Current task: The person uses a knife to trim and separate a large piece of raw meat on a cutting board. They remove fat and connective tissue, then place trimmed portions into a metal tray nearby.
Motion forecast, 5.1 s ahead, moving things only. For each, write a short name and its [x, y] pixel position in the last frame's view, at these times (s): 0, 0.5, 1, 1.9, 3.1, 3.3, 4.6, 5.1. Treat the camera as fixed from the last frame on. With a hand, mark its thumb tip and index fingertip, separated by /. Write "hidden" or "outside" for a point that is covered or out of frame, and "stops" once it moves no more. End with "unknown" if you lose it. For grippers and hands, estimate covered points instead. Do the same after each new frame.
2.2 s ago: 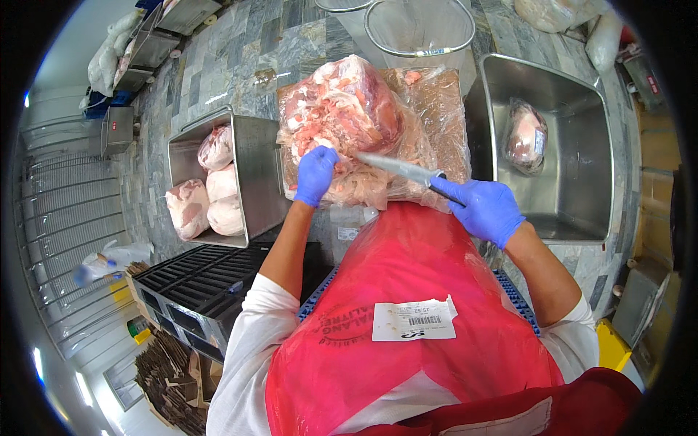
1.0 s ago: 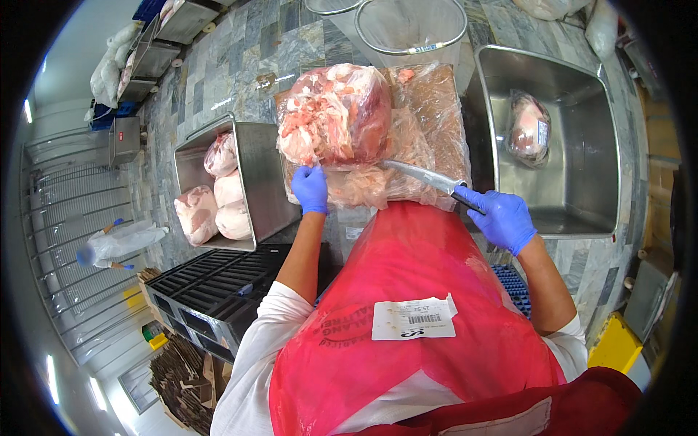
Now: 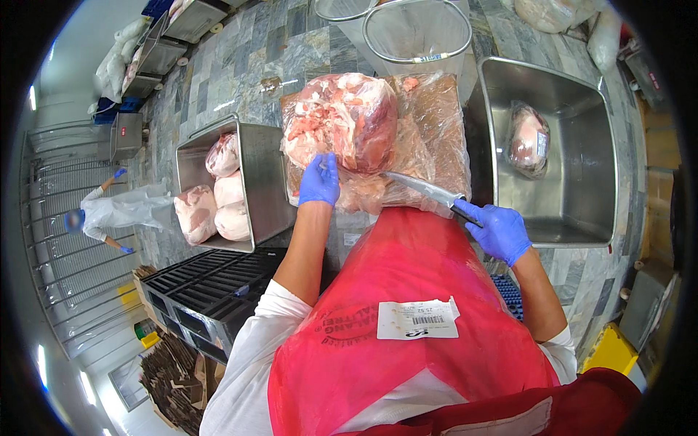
black-handled butcher knife: [438, 194] [447, 151] [426, 139] stops
clear plastic meat wrapping: [375, 189] [384, 185] [382, 188] [369, 190] [360, 191] [361, 191] [362, 191] [355, 197]
left hand: [315, 154]/[322, 150] [312, 141]/[316, 148] [331, 151]/[330, 155] [320, 143]/[321, 153] [313, 142]/[320, 146] [316, 139]/[320, 143] [314, 152]/[313, 155] [316, 146]/[317, 152]
right hand: [471, 228]/[460, 204] [467, 192]/[467, 165] [418, 149]/[415, 121] [350, 170]/[335, 137] [351, 170]/[333, 139] [351, 171]/[333, 139] [362, 168]/[335, 139] [363, 169]/[337, 139]

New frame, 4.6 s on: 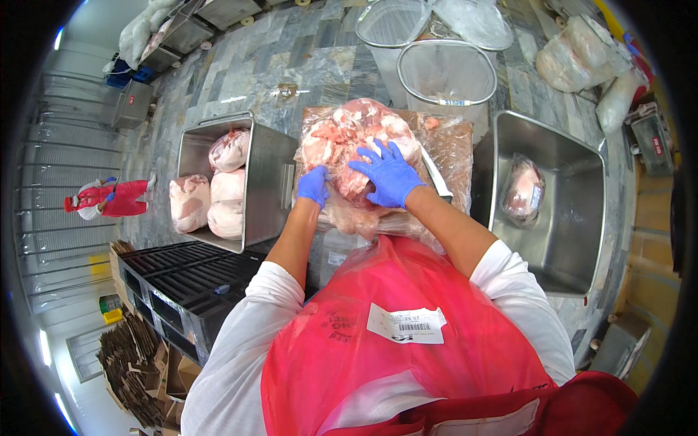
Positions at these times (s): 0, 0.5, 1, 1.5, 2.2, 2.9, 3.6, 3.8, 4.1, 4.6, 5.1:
clear plastic meat wrapping: [369, 217] [363, 221] [369, 221] [369, 221] [366, 218] [365, 218] [369, 221] [369, 221] [356, 217] [380, 221] [383, 222]
left hand: [325, 170]/[323, 173] [328, 164]/[329, 170] [332, 163]/[333, 171] [329, 171]/[331, 178] [328, 184]/[329, 190] [321, 168]/[325, 167] [327, 167]/[329, 169] [323, 172]/[321, 178] [292, 199]/[294, 202] [346, 189]/[342, 190] [345, 192]/[344, 195]
right hand: [372, 195]/[352, 163] [373, 196]/[354, 163] [372, 198]/[354, 161] [370, 201]/[355, 162] [367, 200]/[354, 160] [365, 200]/[353, 161] [354, 196]/[355, 162] [356, 195]/[357, 161] [358, 194]/[358, 160] [365, 192]/[361, 159] [370, 185]/[365, 158]

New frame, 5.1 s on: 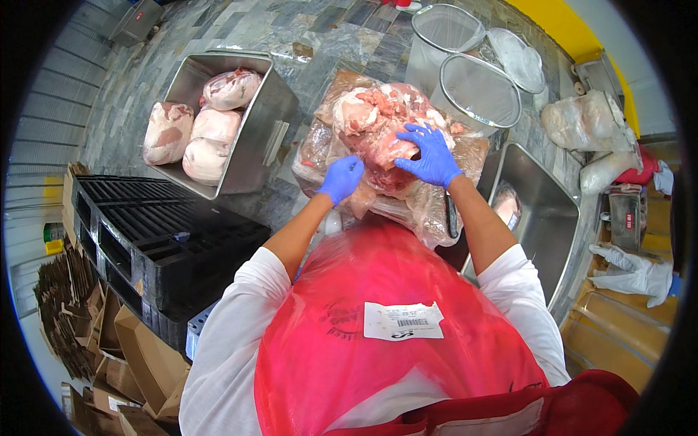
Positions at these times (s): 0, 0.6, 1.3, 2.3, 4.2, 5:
clear plastic meat wrapping: [389, 203] [389, 203] [399, 206] [385, 211] [422, 202] [419, 201]
left hand: [361, 162]/[357, 165] [345, 172]/[327, 149] [364, 175]/[342, 150] [374, 208]/[373, 206] [362, 108]/[360, 108] [392, 130]/[366, 105]
right hand: [397, 163]/[400, 136] [402, 158]/[405, 133] [404, 162]/[410, 132] [407, 209]/[426, 184] [443, 167]/[461, 155] [399, 90]/[399, 97]

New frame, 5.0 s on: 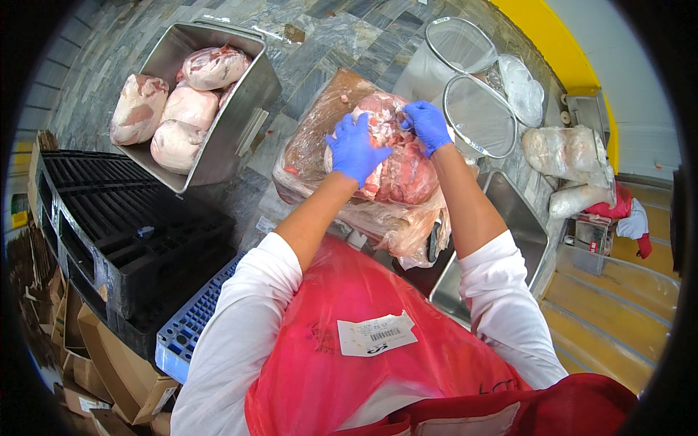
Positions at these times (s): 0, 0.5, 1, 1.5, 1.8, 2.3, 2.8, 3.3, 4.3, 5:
black-handled butcher knife: [433, 238] [433, 238] [433, 238] [433, 238] [433, 238] [433, 238] [433, 238] [433, 238] [452, 247] [449, 177]
large piece of raw meat: [386, 149] [386, 150] [390, 147] [390, 147] [390, 147] [391, 147] [389, 147] [390, 146] [388, 147] [401, 149]
left hand: [389, 148]/[365, 116] [383, 135]/[376, 119] [380, 134]/[371, 121] [384, 132]/[370, 120] [383, 132]/[364, 118] [383, 133]/[365, 118] [384, 132]/[366, 119] [383, 131]/[366, 118] [378, 127]/[350, 109] [387, 130]/[357, 107]
right hand: [404, 106]/[402, 113] [418, 116]/[417, 113] [407, 148]/[404, 147] [399, 141]/[399, 132] [417, 128]/[419, 129] [431, 133]/[429, 130] [401, 135]/[396, 131] [422, 127]/[421, 125] [452, 271]/[459, 263] [475, 209]/[470, 192]

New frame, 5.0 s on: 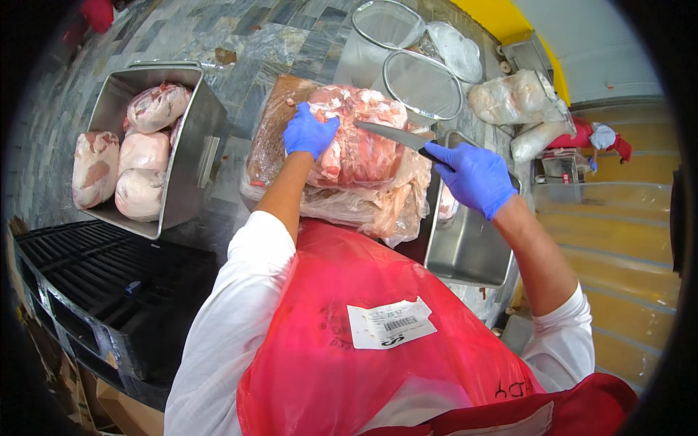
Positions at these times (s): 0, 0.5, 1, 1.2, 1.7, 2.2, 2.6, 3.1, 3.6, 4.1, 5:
black-handled butcher knife: [408, 140] [393, 115] [385, 155] [393, 157] [366, 180] [360, 180] [365, 176] [368, 176] [362, 176] [367, 188] [378, 208]
left hand: [336, 120]/[303, 107] [336, 122]/[305, 111] [332, 129]/[299, 118] [330, 129]/[296, 121] [330, 132]/[294, 128] [331, 127]/[294, 120] [325, 125]/[288, 122] [329, 128]/[293, 127] [328, 128]/[291, 127] [325, 125]/[291, 116] [333, 102]/[329, 105]
right hand: [441, 165]/[432, 151] [438, 134]/[426, 124] [407, 202]/[400, 175] [410, 205]/[403, 176] [365, 225]/[372, 204] [358, 217]/[365, 199] [357, 215]/[365, 196] [366, 219]/[368, 196] [353, 214]/[363, 195] [358, 230]/[367, 211] [369, 254]/[381, 234]

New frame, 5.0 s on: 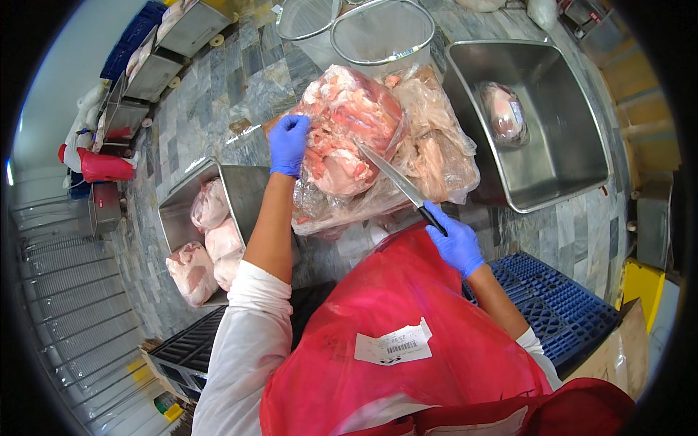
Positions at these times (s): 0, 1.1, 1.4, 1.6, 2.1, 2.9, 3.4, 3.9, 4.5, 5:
black-handled butcher knife: [404, 184] [429, 203] [421, 195] [419, 186] [412, 156] [399, 180] [426, 202] [439, 180] [422, 155] [417, 193]
left hand: [306, 120]/[306, 123] [357, 170]/[353, 156] [347, 151]/[335, 137] [321, 107]/[294, 91] [327, 115]/[300, 108] [301, 115]/[291, 110] [328, 127]/[305, 102] [331, 128]/[303, 106] [338, 134]/[294, 111] [328, 133]/[293, 114]
right hand: [429, 230]/[429, 204] [454, 252]/[456, 224] [449, 242]/[445, 215] [454, 226]/[448, 203] [444, 177]/[444, 165] [420, 216]/[416, 197] [449, 248]/[449, 220] [479, 216]/[469, 191] [461, 178]/[456, 165] [428, 235]/[432, 210]

